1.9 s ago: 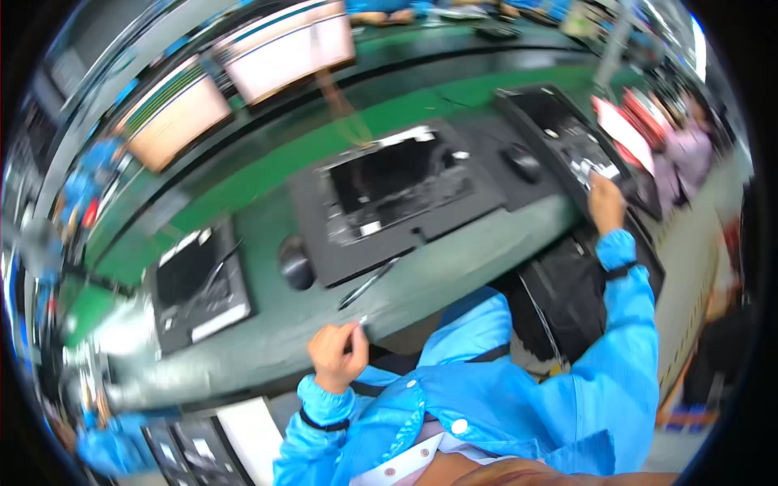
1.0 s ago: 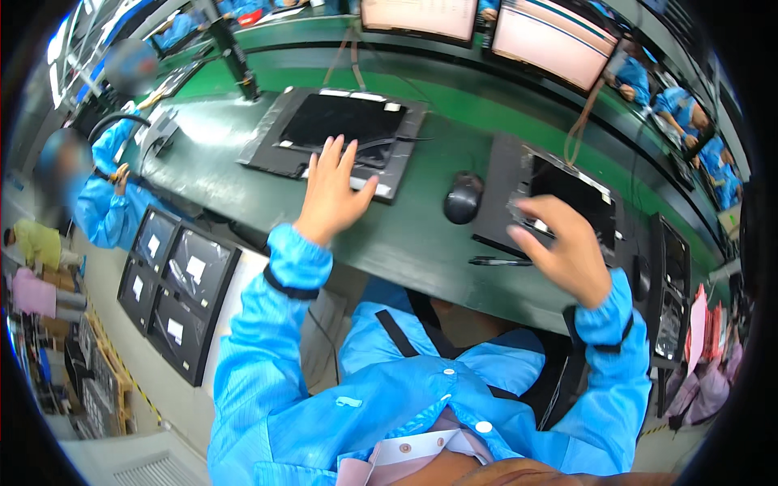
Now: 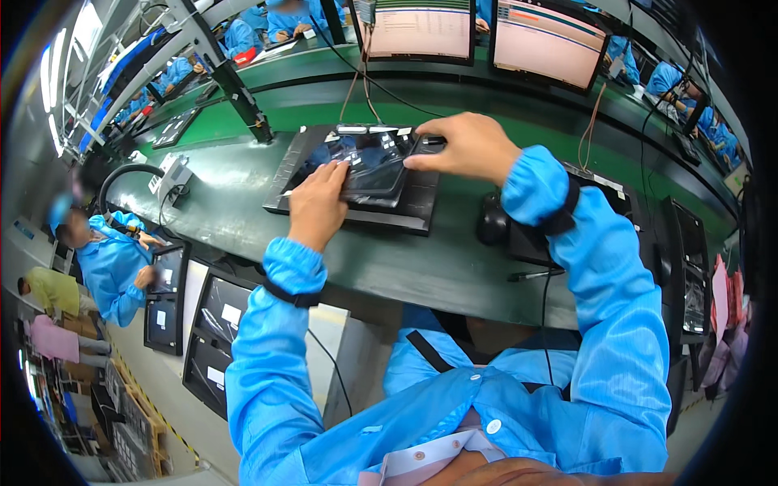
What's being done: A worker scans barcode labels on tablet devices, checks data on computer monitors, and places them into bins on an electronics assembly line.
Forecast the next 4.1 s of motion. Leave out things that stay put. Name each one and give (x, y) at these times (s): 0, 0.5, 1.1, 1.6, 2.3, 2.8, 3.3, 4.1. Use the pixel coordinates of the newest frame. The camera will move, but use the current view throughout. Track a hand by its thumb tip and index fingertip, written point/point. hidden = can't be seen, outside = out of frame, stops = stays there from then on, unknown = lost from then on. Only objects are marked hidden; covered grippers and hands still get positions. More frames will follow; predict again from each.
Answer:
film-wrapped tablet: (355, 164) (395, 275) (449, 278) (448, 281) (429, 279) (442, 284) (260, 354) (264, 368)
black pen: (535, 275) (527, 277) (504, 336) (523, 338) (551, 265) stops
black foam tray: (649, 404) (649, 404) (649, 404) (649, 404) (649, 404) (641, 418) (695, 292) (403, 230)
black USB cable: (432, 141) (440, 205) stops
left hand: (334, 193)/(344, 163) (373, 303)/(373, 279) (448, 311)/(451, 293) (447, 312)/(448, 294) (406, 293)/(416, 276) (396, 299)/(407, 280) (253, 373)/(253, 357) (257, 381)/(255, 370)
right hand: (424, 163)/(433, 142) (552, 281)/(550, 275) (485, 325)/(488, 311) (490, 321)/(492, 309) (621, 360)/(637, 348) (634, 459)/(636, 459) (703, 328)/(710, 315) (543, 245)/(510, 232)

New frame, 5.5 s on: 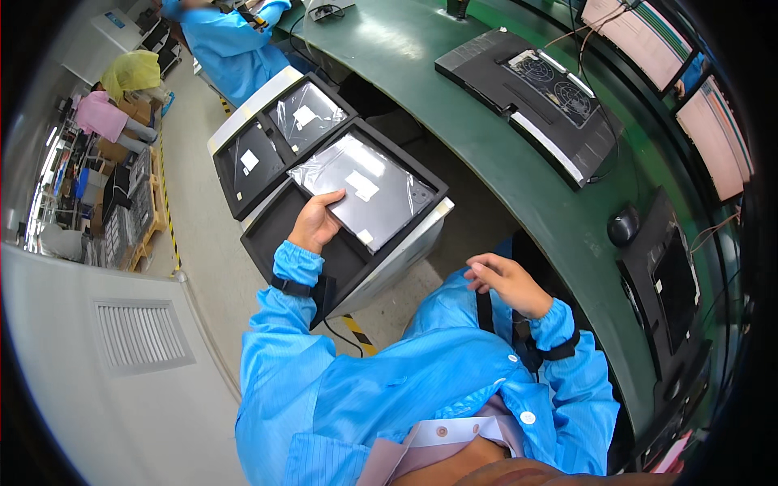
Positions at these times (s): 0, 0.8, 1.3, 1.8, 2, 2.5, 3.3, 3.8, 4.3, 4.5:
film-wrapped tablet: (363, 188) (379, 176) (369, 171) stops
film-wrapped tablet: (659, 445) (659, 445) (659, 445) (659, 445) (664, 438) hidden (494, 164) (497, 135) (498, 136) (511, 135)
left hand: (342, 190)/(350, 181) (384, 220)/(351, 186) (376, 234)/(372, 205) (433, 191)/(433, 166) (540, 246)/(556, 235) (598, 350)/(607, 345) (448, 195)/(470, 178) (458, 159)/(474, 155) (460, 160)/(474, 153) (473, 155)/(487, 146)
right hand: (475, 268)/(467, 268) (507, 305)/(505, 294) (563, 352)/(569, 331) (652, 422)/(662, 429) (646, 429)/(658, 435) unknown

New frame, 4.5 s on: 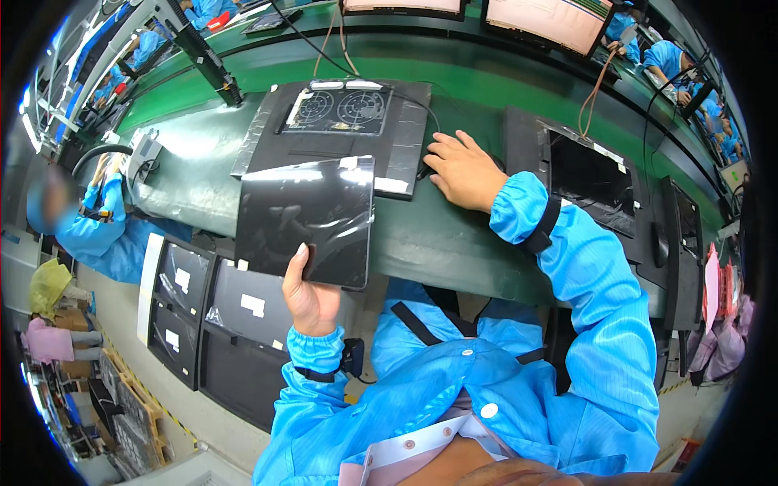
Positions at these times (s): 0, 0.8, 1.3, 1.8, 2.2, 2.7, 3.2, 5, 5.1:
film-wrapped tablet: (591, 180) (591, 180) (591, 180) (591, 180) (591, 180) (591, 180) (591, 180) (437, 271) (453, 266)
film-wrapped tablet: (305, 221) (312, 216) (322, 205) (337, 119) (341, 121) (346, 117) stops
black pen: (551, 241) (551, 241) (551, 241) (551, 241) (551, 241) (551, 241) (551, 241) (514, 316) (502, 316)
black USB cable: (424, 171) (389, 212) (408, 205) (431, 121) (424, 125) stops
black USB cable with white plug: (637, 204) (637, 204) (637, 204) (637, 204) (637, 204) (637, 204) (635, 203) (634, 274) (634, 274)
left hand: (301, 249)/(307, 231) (308, 240)/(316, 222) (327, 224)/(338, 210) (348, 120)/(354, 116) (337, 156)/(318, 148) (311, 157)/(283, 125) (458, 212)/(469, 185) (418, 267)/(428, 248) (427, 265)/(437, 249)
right hand: (437, 176)/(431, 161) (403, 224)/(397, 205) (415, 216)/(415, 200) (394, 159)/(387, 135) (398, 167)/(392, 148) (388, 164)/(383, 151) (626, 212)/(627, 199) (491, 311)/(485, 291) (480, 305)/(476, 289)

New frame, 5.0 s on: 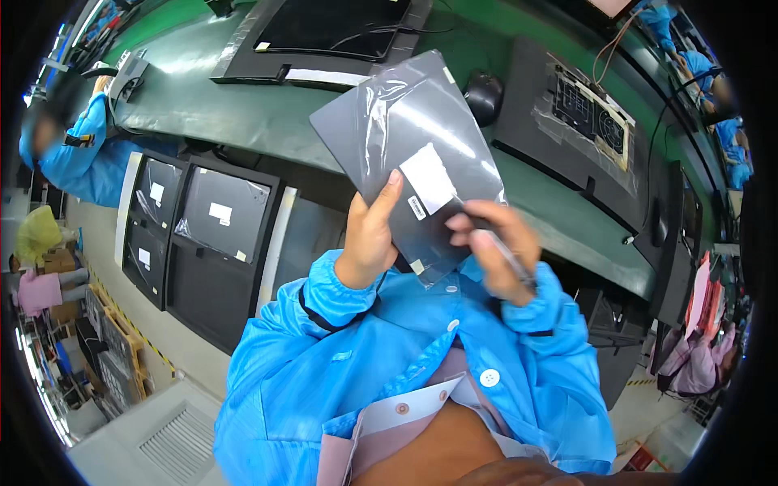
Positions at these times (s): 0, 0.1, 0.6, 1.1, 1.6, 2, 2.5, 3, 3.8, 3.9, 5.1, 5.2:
film-wrapped tablet: (411, 164) (429, 161) (440, 176) (223, 263) (206, 280) (272, 339) stops
film-wrapped tablet: (690, 219) (690, 219) (690, 219) (690, 219) (690, 219) (690, 219) (690, 219) (690, 219) (690, 219) (690, 219) (694, 220) (662, 222)
black pen: (498, 247) (485, 245) (480, 253) (516, 188) (526, 183) stops
left hand: (395, 172)/(411, 156) (406, 172)/(421, 159) (410, 174)/(429, 163) (193, 269)/(206, 252) (200, 301)/(194, 290) (348, 203)/(351, 195) (489, 184)/(494, 178) (490, 182)/(494, 177) (490, 181)/(494, 176) (486, 179)/(490, 175) (519, 208)/(523, 188) (553, 222)/(565, 199)
right hand: (473, 237)/(468, 214) (461, 229)/(459, 209) (449, 228)/(444, 216) (533, 200)/(541, 181) (537, 205)/(547, 184) (647, 243)/(667, 236) (646, 227)/(661, 216) (651, 227)/(663, 217) (651, 224)/(664, 216) (650, 222)/(663, 215) (702, 264)/(697, 255) (686, 262)/(677, 253)

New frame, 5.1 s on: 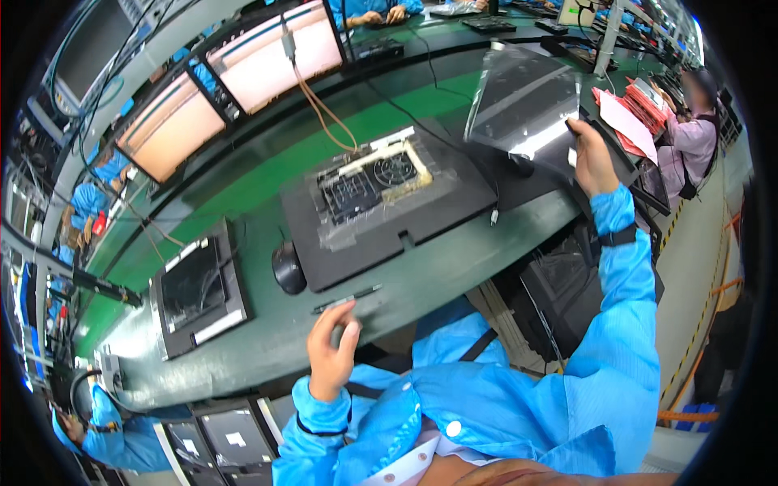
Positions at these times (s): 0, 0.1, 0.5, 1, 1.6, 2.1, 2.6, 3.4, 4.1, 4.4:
film-wrapped tablet: (525, 107) (495, 163) (336, 318) (271, 312) (268, 325) (272, 286) (406, 171) (390, 188) stops
black foam tray: (596, 152) (596, 152) (596, 152) (596, 152) (596, 152) (596, 152) (596, 152) (596, 152) (596, 152) (573, 144)
black USB cable with white plug: (495, 217) (494, 215) (489, 206) (429, 253) (329, 322) (350, 250) (475, 140) (452, 155) stops
left hand: (352, 322)/(353, 300) (353, 325)/(380, 279) (327, 371)/(324, 334) (267, 346)/(265, 328) (265, 355)/(266, 338) (283, 317)/(291, 296) (361, 254)/(337, 221) (371, 240)/(339, 203) (371, 288)/(354, 252) (348, 325)/(344, 314)
right hand: (571, 120)/(559, 122) (547, 154)/(532, 161) (495, 225)/(484, 216) (441, 262)/(432, 245) (343, 326)/(338, 314) (372, 293)/(372, 276) (473, 150)/(458, 153) (456, 201)/(450, 172) (525, 196)/(526, 164) (588, 222)/(593, 197)

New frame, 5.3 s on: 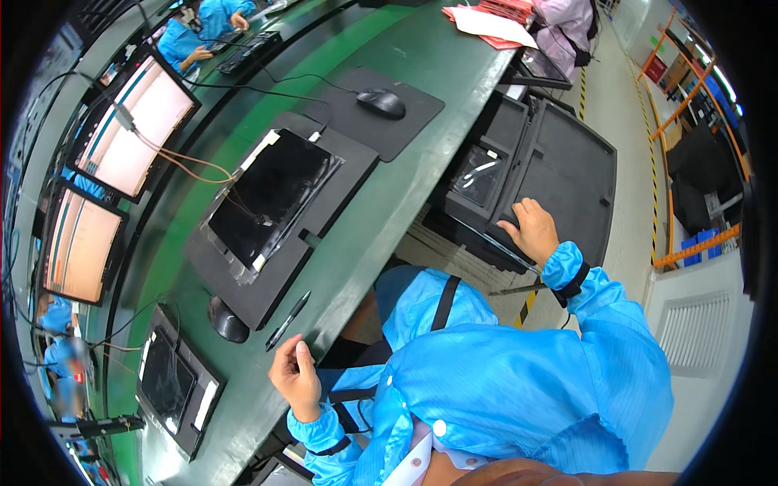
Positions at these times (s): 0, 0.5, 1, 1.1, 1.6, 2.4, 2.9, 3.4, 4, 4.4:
black foam tray: (562, 182) (551, 171) (551, 171) (551, 171) (551, 171) (551, 171) (551, 171) (551, 171) hidden hidden
left hand: (299, 344)/(298, 337) (308, 327)/(305, 326) (310, 329)/(311, 339) (311, 325)/(312, 333) (314, 319)/(314, 328) (302, 306)/(304, 329) (294, 304)/(298, 328) (304, 316)/(306, 341) (302, 302)/(305, 323) (302, 376)/(303, 389)
right hand: (503, 225)/(515, 213) (503, 179)/(521, 179) (476, 159)/(485, 162) (478, 161)/(489, 162) (480, 154)/(488, 155) (316, 317)/(316, 314) (304, 299)/(307, 296) (309, 313)/(308, 311) (312, 294)/(311, 290) (311, 300)/(312, 295)

